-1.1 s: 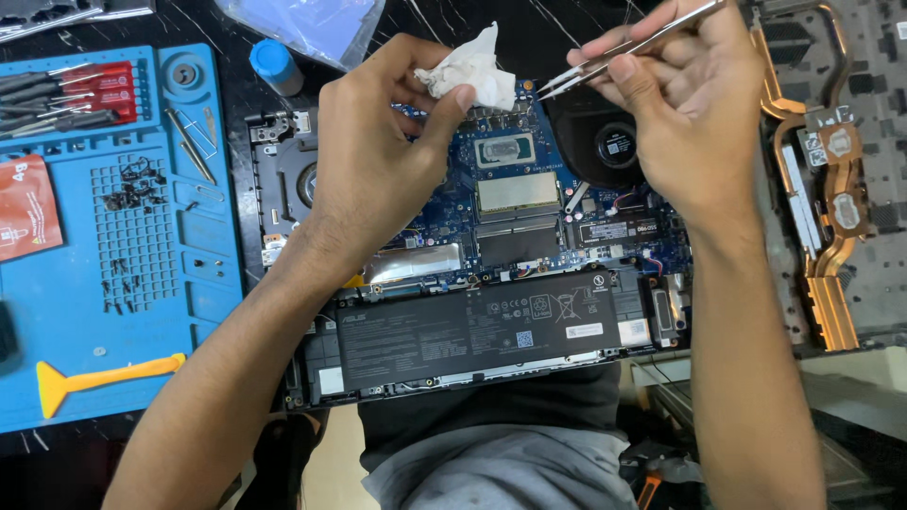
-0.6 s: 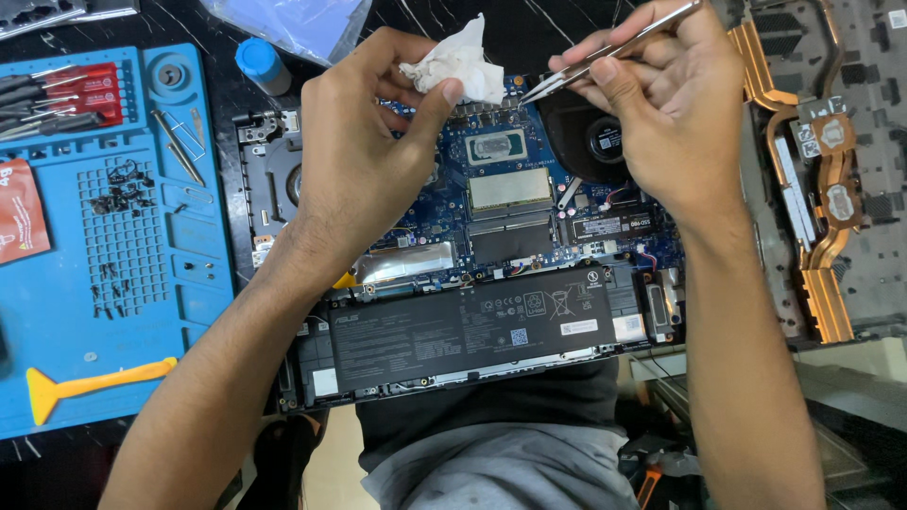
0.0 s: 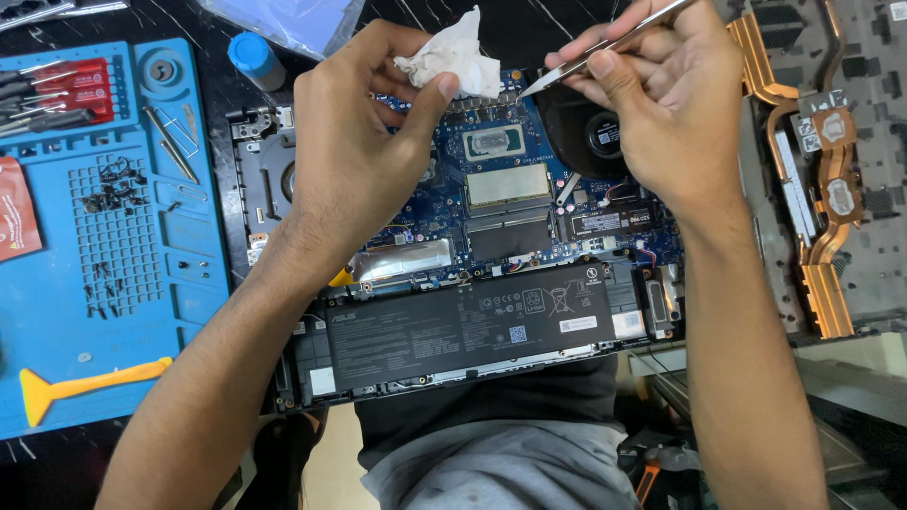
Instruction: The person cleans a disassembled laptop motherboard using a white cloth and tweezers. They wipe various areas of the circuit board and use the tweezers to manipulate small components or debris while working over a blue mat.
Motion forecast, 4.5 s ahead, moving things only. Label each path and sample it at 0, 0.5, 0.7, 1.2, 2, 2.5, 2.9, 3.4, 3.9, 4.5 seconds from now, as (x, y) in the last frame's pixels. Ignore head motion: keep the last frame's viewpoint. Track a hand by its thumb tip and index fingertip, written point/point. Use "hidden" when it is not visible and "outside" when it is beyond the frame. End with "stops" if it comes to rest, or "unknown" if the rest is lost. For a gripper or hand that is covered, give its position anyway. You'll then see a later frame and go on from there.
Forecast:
crumpled white cloth: (453, 60) (454, 58) (454, 58) (454, 58) (451, 56) (451, 57) (435, 50) (380, 23) (396, 16) (406, 36)
metal tweezers: (607, 47) (608, 45) (616, 38) (610, 37) (611, 37) (615, 34) (530, 39) (461, 43) hidden hidden
left hand: (449, 78)/(440, 57) (450, 76)/(441, 55) (449, 78)/(439, 54) (450, 77)/(441, 55) (450, 77)/(437, 54) (445, 79)/(436, 55) (431, 67)/(421, 45) (387, 42)/(360, 42) (420, 25)/(379, 4) (452, 57)/(374, 32)

